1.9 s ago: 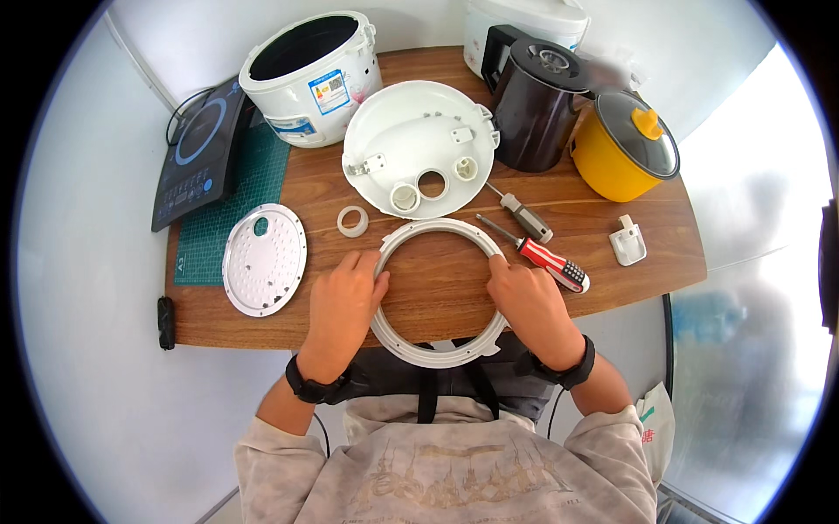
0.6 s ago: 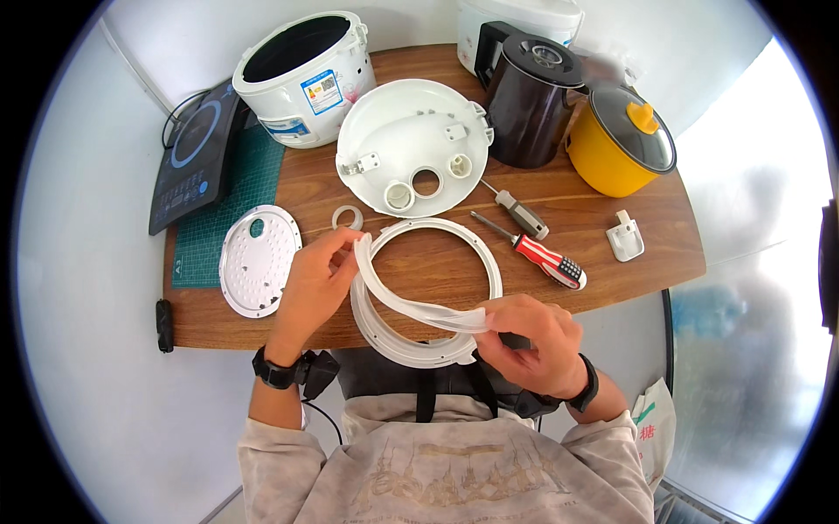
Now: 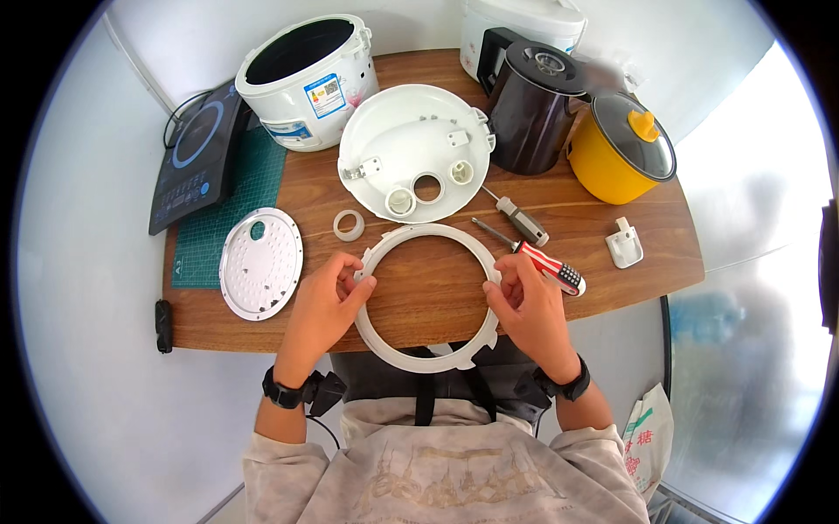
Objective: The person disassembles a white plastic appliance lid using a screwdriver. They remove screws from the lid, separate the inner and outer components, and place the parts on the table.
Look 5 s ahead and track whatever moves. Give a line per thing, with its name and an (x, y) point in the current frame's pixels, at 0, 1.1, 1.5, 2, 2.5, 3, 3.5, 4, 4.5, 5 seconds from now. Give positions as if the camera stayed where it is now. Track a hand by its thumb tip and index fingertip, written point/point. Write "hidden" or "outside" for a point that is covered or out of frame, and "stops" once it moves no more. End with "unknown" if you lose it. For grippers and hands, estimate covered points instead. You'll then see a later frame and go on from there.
large white plastic retaining ring: (427, 297) (156, 322) (39, 299) (42, 273) (52, 243) (257, 255) stops
large translucent silicone gasket: (427, 297) (157, 322) (40, 297) (43, 271) (53, 242) (257, 253) stops
small silicone seal ring: (347, 224) (347, 224) (347, 224) (347, 224) (347, 224) (347, 224) (347, 224) (347, 224) (575, 41) (496, 37)
red flag-pattern screwdriver: (534, 257) (534, 257) (534, 257) (534, 257) (534, 257) (534, 257) (534, 257) (534, 257) (591, 219) (596, 237)
left hand: (371, 281)/(358, 271) (129, 340)/(132, 293) (39, 312)/(38, 290) (44, 285)/(44, 274) (53, 262)/(53, 249) (54, 239)/(54, 226) unknown
right hand: (486, 286)/(500, 270) (192, 363)/(223, 306) unknown

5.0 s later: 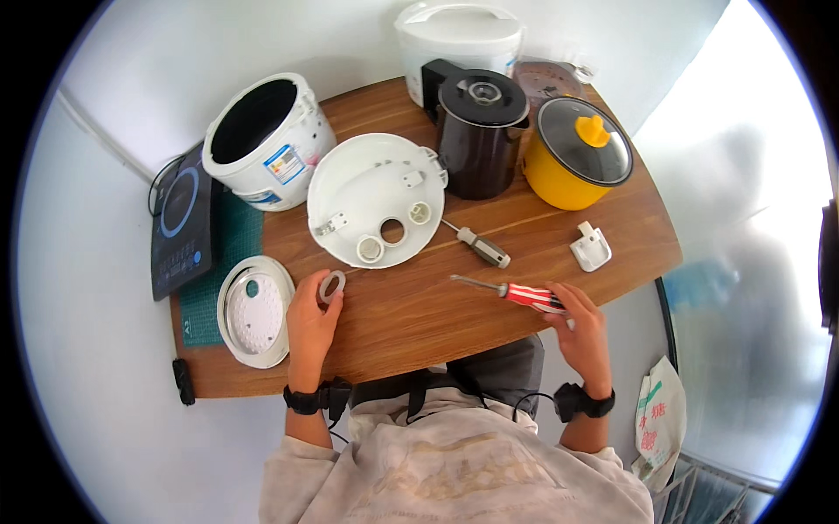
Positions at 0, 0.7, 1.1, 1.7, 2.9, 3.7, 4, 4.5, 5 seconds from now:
small silicone seal ring: (332, 286) (237, 299) (254, 300) (239, 315) hidden hidden hidden hidden hidden
red flag-pattern screwdriver: (516, 293) (452, 267) (456, 258) (426, 277) (525, 244) stops
white round steam valve cap: (370, 249) (370, 249) (370, 249) (370, 249) (176, 247) (240, 247) (244, 242) (259, 236) (251, 240)
white cylindrical steam valve body: (419, 212) (419, 212) (419, 212) (419, 212) (191, 228) (252, 233) (254, 230) (257, 227) (253, 238)
left hand: (338, 292)/(327, 274) (244, 308)/(233, 291) (260, 309)/(251, 290) (253, 330)/(238, 304) (183, 253)/(177, 234) (234, 250)/(243, 239) (231, 236)/(250, 233) (247, 231)/(263, 224) (242, 237)/(257, 229)
right hand: (549, 316)/(554, 284) (467, 298)/(480, 273) (472, 290)/(484, 262) (439, 309)/(445, 276) (185, 242)/(192, 225) (250, 244)/(250, 226) (254, 233)/(252, 219) (259, 235)/(251, 221) (257, 245)/(247, 232)

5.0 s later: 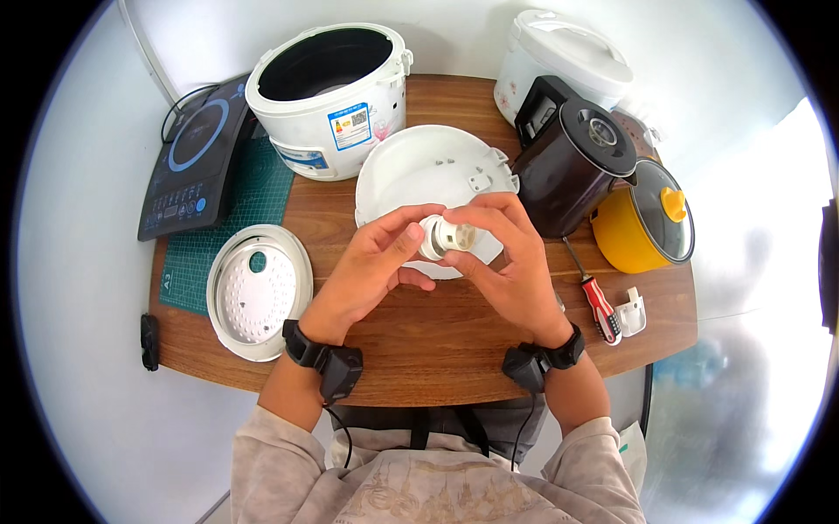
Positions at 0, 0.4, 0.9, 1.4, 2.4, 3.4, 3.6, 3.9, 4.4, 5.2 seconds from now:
white round steam valve cap: (430, 237) (429, 222) (428, 239) (433, 235) (423, 242) (433, 245) (433, 247) (436, 248) (434, 251) (418, 249)
white cylindrical steam valve body: (455, 236) (457, 228) (449, 242) (459, 233) (446, 244) (455, 249) (455, 249) (459, 252) (457, 255) (441, 249)
left hand: (418, 222)/(443, 212) (417, 201)/(440, 193) (412, 215)/(444, 221) (426, 226)/(443, 223) (410, 225)/(436, 241) (427, 233)/(447, 243) (432, 236)/(450, 245) (438, 238)/(454, 248) (432, 236)/(451, 255) (401, 238)/(425, 252)
right hand: (453, 257)/(449, 217) (464, 241)/(463, 201) (460, 257)/(449, 233) (461, 255)/(459, 220) (450, 264)/(442, 235) (466, 266)/(456, 245) (470, 268)/(457, 248) (474, 268)/(462, 248) (470, 272)/(459, 253) (441, 275)/(430, 262)

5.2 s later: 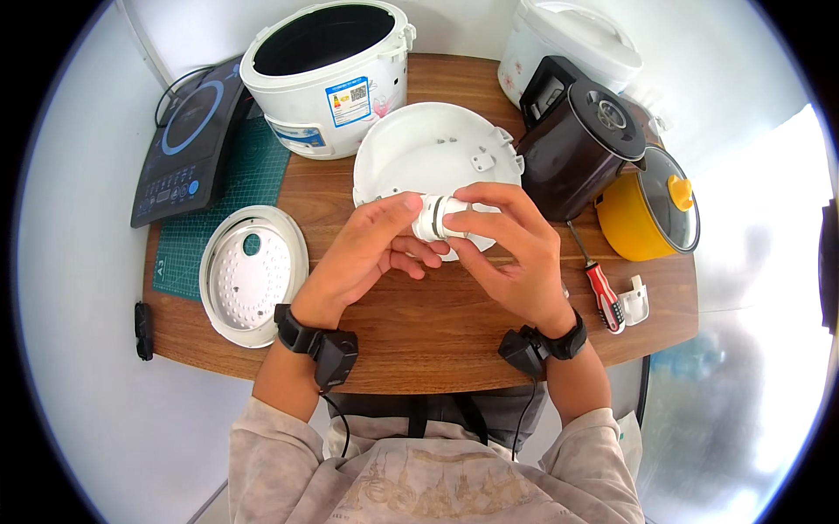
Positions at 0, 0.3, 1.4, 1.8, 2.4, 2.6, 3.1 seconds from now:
white round steam valve cap: (425, 217) (431, 219) (442, 225) (438, 227) (439, 237) (436, 241) (421, 238)
white cylindrical steam valve body: (452, 217) (459, 223) (471, 230) (462, 227) (463, 238) stops
left hand: (409, 190)/(437, 213) (413, 190)/(443, 218) (437, 202)/(460, 213) (429, 202)/(451, 230) (439, 219)/(453, 224) (437, 235)/(446, 223) (417, 237)/(433, 217)
right hand: (459, 240)/(448, 220) (465, 240)/(454, 218) (475, 246)/(467, 210) (458, 246)/(464, 210) (456, 251)/(464, 221) (454, 258)/(462, 227) (460, 257)/(464, 216)

